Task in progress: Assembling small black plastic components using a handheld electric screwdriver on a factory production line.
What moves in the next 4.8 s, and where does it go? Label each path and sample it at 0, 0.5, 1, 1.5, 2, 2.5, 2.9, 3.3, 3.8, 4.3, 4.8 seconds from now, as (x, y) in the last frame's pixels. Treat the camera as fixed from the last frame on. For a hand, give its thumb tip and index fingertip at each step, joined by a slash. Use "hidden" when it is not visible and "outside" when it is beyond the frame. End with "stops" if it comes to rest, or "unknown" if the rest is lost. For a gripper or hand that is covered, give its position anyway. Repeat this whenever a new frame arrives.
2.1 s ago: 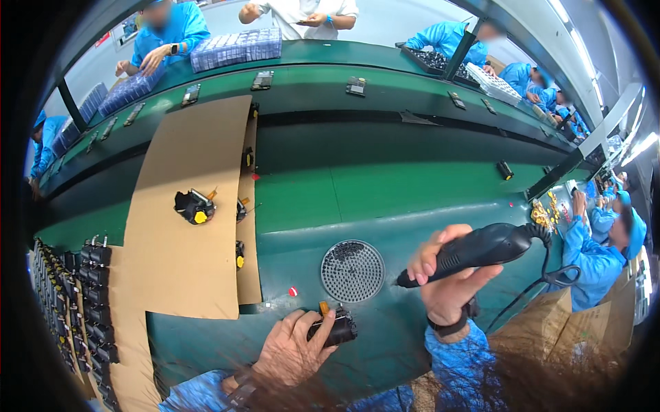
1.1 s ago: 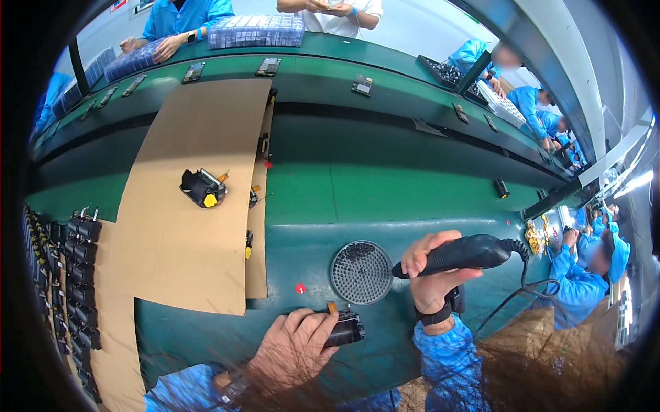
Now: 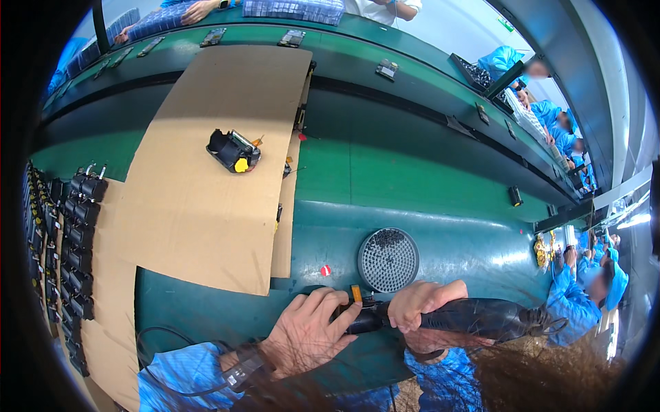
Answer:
black electric screwdriver: (466, 317) (462, 318) (512, 277) (490, 256) (477, 256) (472, 326) (453, 317) (448, 316) (441, 310) (499, 288) (495, 284)
black plastic component with orange ribbon: (360, 317) (359, 316) (362, 315) (357, 317) (349, 317) (355, 318) (352, 316) (353, 317) (349, 316) (364, 320) (308, 340)
left hand: (350, 339)/(357, 307) (350, 338)/(356, 306) (351, 338)/(355, 305) (348, 341)/(353, 307) (334, 340)/(342, 301) (350, 336)/(347, 295) (350, 337)/(350, 296) (351, 336)/(351, 296) (350, 335)/(351, 292) (350, 339)/(357, 301) (297, 364)/(316, 339)
right hand: (496, 348)/(433, 306) (473, 353)/(416, 311) (538, 305)/(504, 260) (519, 279)/(477, 242) (499, 283)/(454, 239) (507, 353)/(445, 315) (489, 346)/(423, 305) (483, 349)/(418, 302) (467, 351)/(399, 306) (525, 303)/(492, 276) (516, 292)/(489, 269)

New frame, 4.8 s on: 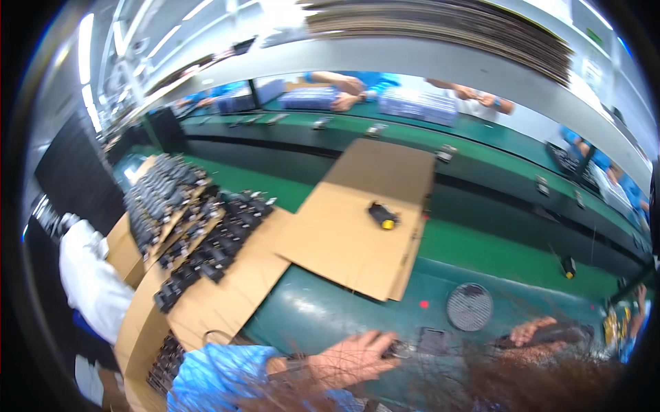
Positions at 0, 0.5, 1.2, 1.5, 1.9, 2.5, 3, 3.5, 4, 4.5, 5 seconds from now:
black plastic component with orange ribbon: (392, 349) (377, 362) (197, 292) stops
brown cardboard sheet: (363, 213) (363, 213) (363, 213) (363, 213) (363, 213) (363, 213) (367, 210) (372, 211) (389, 211) stops
left hand: (373, 369)/(397, 354) (366, 381)/(396, 358) (209, 303)/(191, 284) (236, 313)/(220, 287) (253, 325)/(254, 295) (310, 188)/(306, 179) (324, 191)/(326, 185) (327, 195)/(325, 187) (346, 193)/(344, 186) (297, 240)/(291, 213) (283, 304)/(277, 278)
right hand: (564, 344)/(543, 323) (567, 334)/(543, 318) (567, 327)/(540, 314) (567, 327)/(542, 314) (568, 330)/(541, 318) (562, 333)/(538, 317) (565, 339)/(541, 323) (565, 341)/(541, 325) (567, 339)/(543, 323) (569, 334)/(547, 321) (569, 332)/(543, 320)

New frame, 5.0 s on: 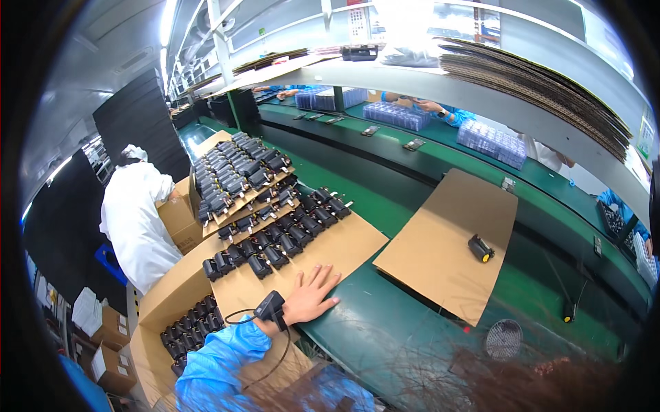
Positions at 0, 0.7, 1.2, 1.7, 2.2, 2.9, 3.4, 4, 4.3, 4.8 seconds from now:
black electric screwdriver: hidden hidden hidden hidden (551, 374) hidden hidden (559, 376) (572, 378) (569, 390)
open cardboard box of black components: (191, 330) (191, 330) (191, 330) (191, 330) (199, 341) (202, 346) (200, 339) (200, 339) (200, 339) hidden
left hand: (337, 301)/(338, 275) (337, 304)/(337, 276) (307, 319)/(304, 288) (254, 335)/(240, 309) (242, 361)/(231, 356) (253, 370)/(239, 365) (223, 299)/(233, 302) (208, 298)/(206, 288) (372, 352)/(378, 339) (431, 323)/(432, 314)
right hand: (578, 382)/(561, 366) (579, 378)/(562, 360) (578, 379)/(561, 361) (574, 376)/(562, 361) (572, 375)/(557, 360) (571, 371)/(557, 358) (577, 372)/(557, 358) (578, 381)/(562, 362) (584, 392)/(567, 369) (576, 408)/(563, 380)

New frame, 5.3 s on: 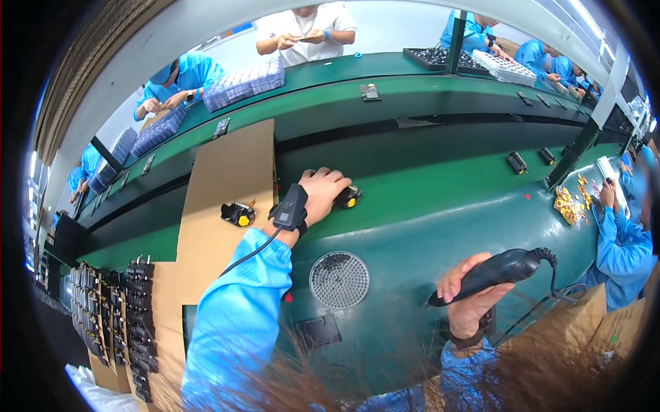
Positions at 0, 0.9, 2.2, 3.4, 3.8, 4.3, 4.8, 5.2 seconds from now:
black electric screwdriver: (488, 274) (457, 293) (412, 271) (364, 324) (368, 329) (368, 333) (409, 258) (403, 258)
black plastic component with orange ribbon: (344, 195) (329, 332) (333, 334) (330, 335) (331, 335) (332, 334) (341, 334) (341, 334)
left hand: (330, 204)/(346, 187) (334, 352)/(326, 317) (331, 353)/(325, 322) (330, 353)/(326, 322) (331, 352)/(326, 322) (330, 353)/(327, 322) (339, 353)/(336, 322) (338, 354)/(337, 322)
right hand: (519, 288)/(467, 267) (503, 321)/(436, 280) (448, 304)/(390, 260) (392, 354)/(337, 317) (390, 369)/(337, 320) (400, 372)/(339, 320) (455, 284)/(390, 249) (435, 282)/(384, 251)

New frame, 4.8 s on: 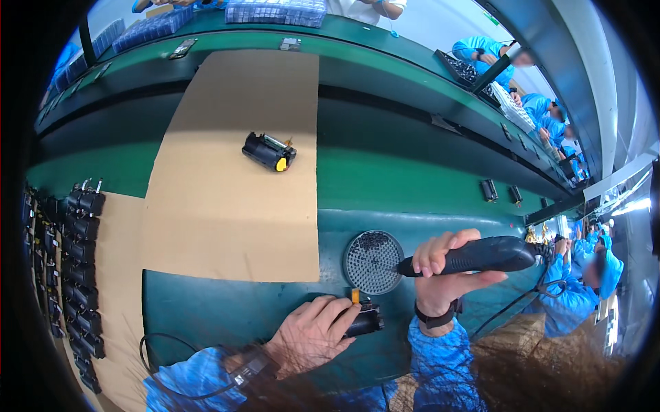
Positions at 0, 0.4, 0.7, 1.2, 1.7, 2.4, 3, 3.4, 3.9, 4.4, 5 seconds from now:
black electric screwdriver: (474, 256) (464, 254) (461, 254) (478, 293) (450, 331) (439, 336) (437, 333) (434, 331) (498, 278) hidden hidden
black plastic component with orange ribbon: (361, 320) (359, 320) (360, 320) (358, 319) (354, 320) (351, 320) (351, 320) (349, 321) (347, 337) (305, 342) (100, 386)
left hand: (351, 341)/(356, 307) (349, 341)/(354, 307) (348, 341)/(354, 306) (349, 340)/(348, 299) (349, 342)/(349, 301) (349, 340)/(347, 301) (348, 341)/(348, 301) (349, 338)/(350, 300) (347, 351)/(343, 313) (296, 350)/(305, 324) (115, 376)/(87, 361)
right hand: (511, 284)/(454, 244) (495, 280)/(439, 242) (489, 280)/(433, 242) (521, 318)/(466, 281) (457, 356)/(408, 323) (416, 354)/(400, 329) (431, 369)/(393, 332) (427, 360)/(388, 326) (527, 290)/(494, 270) (508, 275)/(479, 259) (514, 273)/(478, 259)

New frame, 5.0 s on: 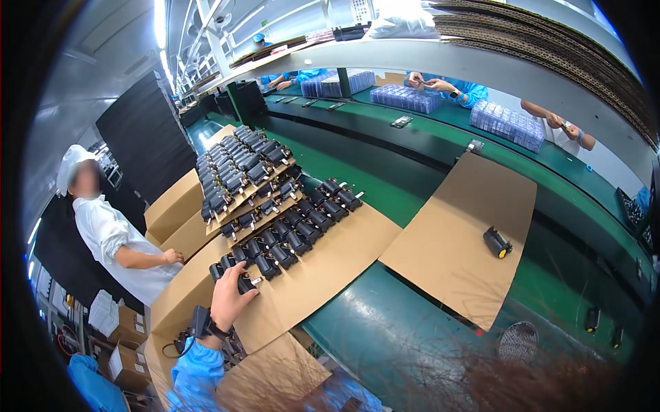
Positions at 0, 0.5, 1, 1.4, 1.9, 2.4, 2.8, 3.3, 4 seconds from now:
black electric screwdriver: hidden hidden (571, 394) (577, 388) (573, 390) (580, 376) (577, 361) (576, 359) (561, 390)
black plastic component with orange ribbon: (243, 282) (256, 276) stops
black plastic component with orange ribbon: (592, 319) (592, 319) (592, 319) (581, 314) (503, 376) (485, 376) stops
left hand: (254, 293)/(243, 265) (268, 280)/(252, 253) (525, 341)/(544, 321) (570, 311)/(584, 312) (474, 390)/(505, 365) (463, 392)/(489, 370) (457, 395)/(481, 372) (459, 395)/(481, 373) (462, 391)/(486, 366)

